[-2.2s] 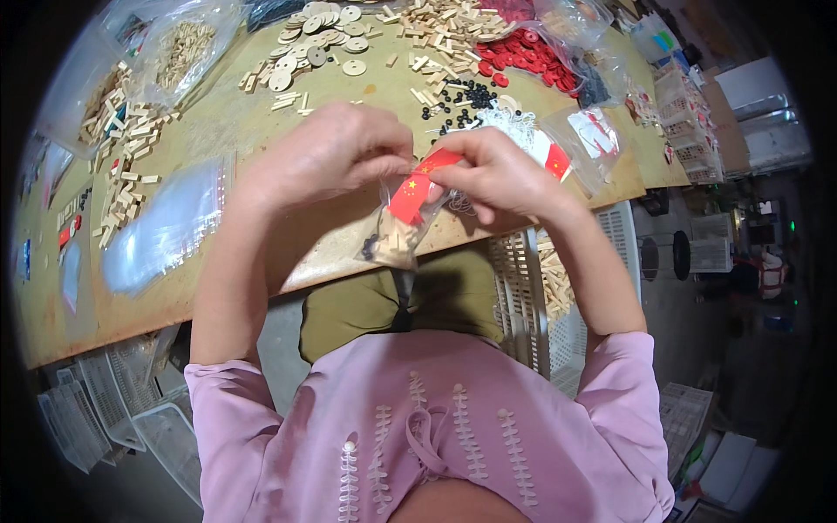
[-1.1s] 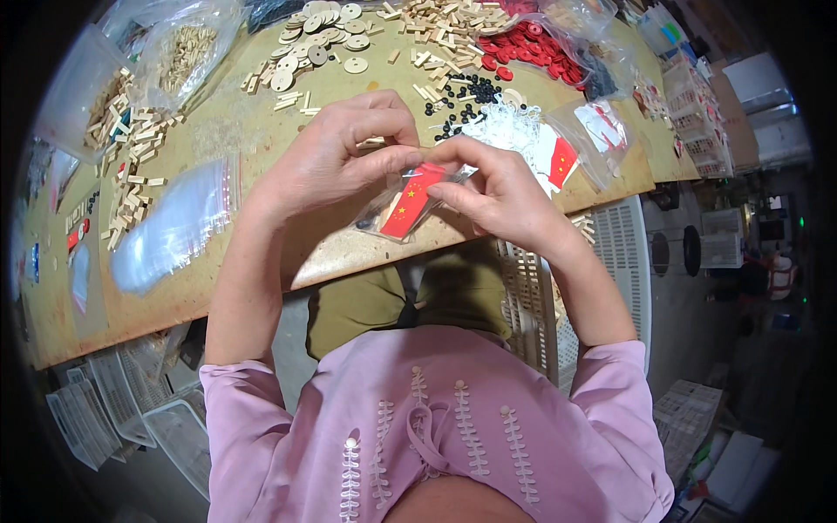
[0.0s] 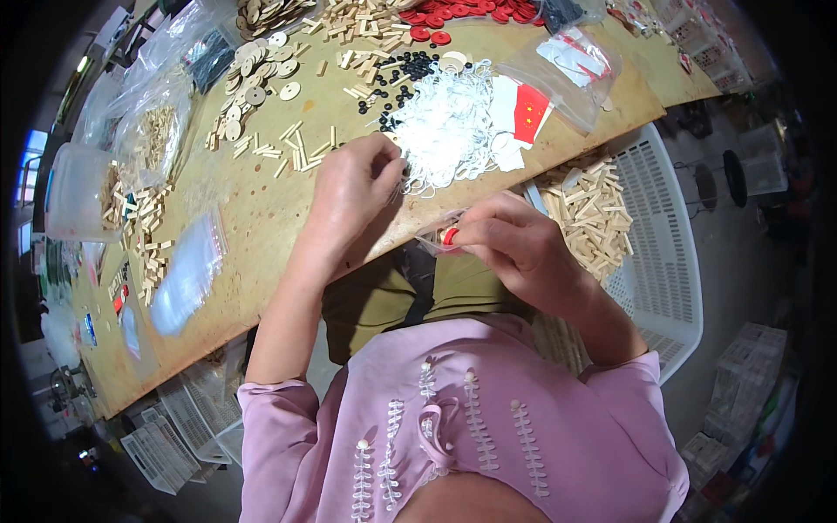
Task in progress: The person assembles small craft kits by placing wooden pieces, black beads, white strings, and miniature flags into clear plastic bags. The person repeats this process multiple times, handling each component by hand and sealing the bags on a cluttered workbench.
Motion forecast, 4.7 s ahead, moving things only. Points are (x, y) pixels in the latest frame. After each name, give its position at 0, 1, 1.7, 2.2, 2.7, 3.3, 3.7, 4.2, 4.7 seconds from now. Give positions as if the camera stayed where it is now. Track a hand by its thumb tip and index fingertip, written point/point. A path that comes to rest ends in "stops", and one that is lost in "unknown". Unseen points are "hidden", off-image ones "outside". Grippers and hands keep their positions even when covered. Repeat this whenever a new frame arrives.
clear plastic bag with kit parts: (442, 235) (402, 250) (380, 241) (392, 254) (556, 82) hidden hidden hidden hidden
miniature red flag: (450, 237) (409, 263) (379, 250) (399, 261) (559, 97) hidden hidden hidden hidden
small clear zip bag: hidden hidden hidden hidden hidden hidden (278, 237) (337, 224) (324, 225)
left hand: (403, 164)/(392, 162) (398, 272)/(390, 252) (354, 237)/(359, 234) (379, 240)/(367, 238) (351, 255)/(349, 256) (220, 240)/(215, 248) (266, 252)/(258, 256) (344, 259)/(331, 248) (340, 263)/(339, 252)
right hand: (470, 243)/(464, 239) (428, 248)/(407, 245) (406, 217)/(397, 206) (396, 233)/(391, 229) (604, 87)/(603, 64) (469, 149)/(455, 145) (357, 229)/(344, 224) (348, 247)/(352, 254) (356, 240)/(368, 259)

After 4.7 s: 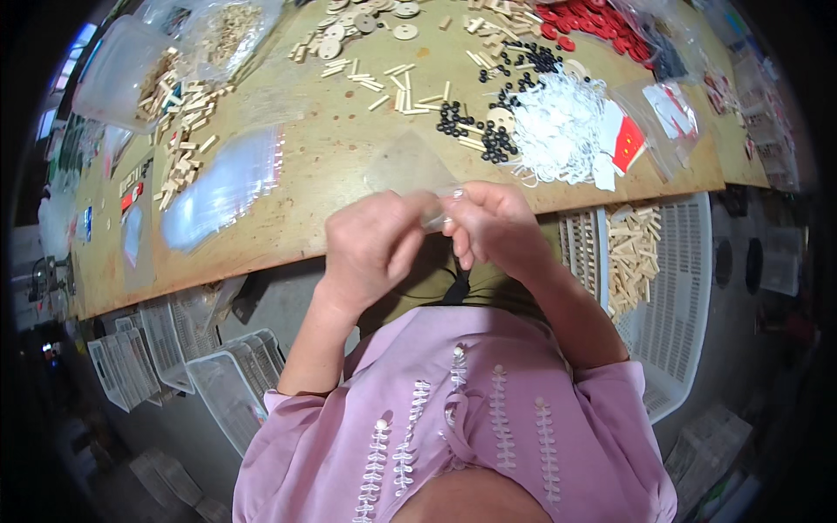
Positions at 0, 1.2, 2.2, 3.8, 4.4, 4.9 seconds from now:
small clear zip bag: (412, 177) (414, 274) (411, 256) (422, 243) (421, 225) (450, 229)
thin wooden sticks: hidden hidden (333, 65) (331, 73) (433, 229) hidden
left hand: (418, 221)/(424, 209) (200, 107)/(198, 101) (327, 67)/(318, 46) (334, 80)/(325, 78) (416, 183)/(421, 170) (411, 38)/(405, 28)
right hand: (441, 204)/(445, 226) (463, 294)/(443, 287) (442, 281)/(434, 273) (453, 260)/(446, 250) (448, 242)/(437, 233) (476, 246)/(468, 235)

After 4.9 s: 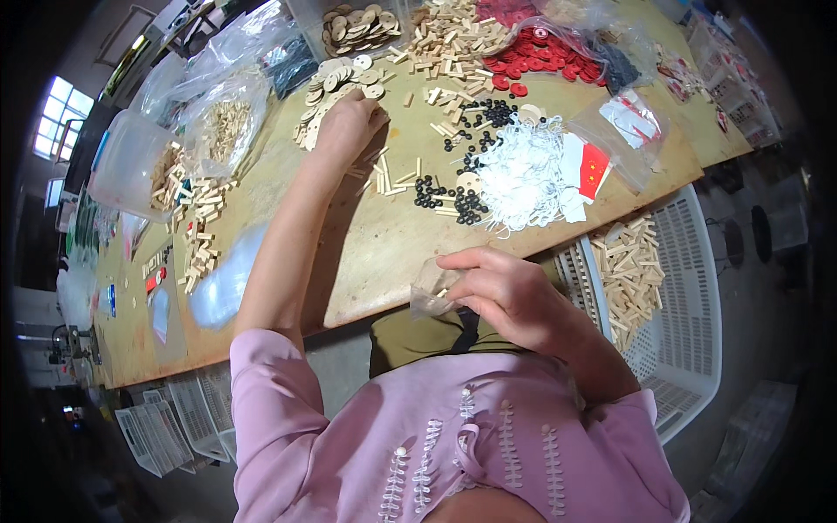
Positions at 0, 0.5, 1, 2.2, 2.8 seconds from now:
small clear zip bag: (435, 290) (451, 277) (476, 281) (460, 263) (502, 257)
left hand: (382, 118)/(375, 108) (448, 237)/(447, 229) (415, 100)/(405, 83) (461, 219)/(472, 177) (430, 100)/(435, 88)
right hand: (461, 301)/(452, 293) (473, 272)/(468, 264) (502, 286)/(495, 280) (490, 265)/(482, 256) (526, 271)/(520, 259)

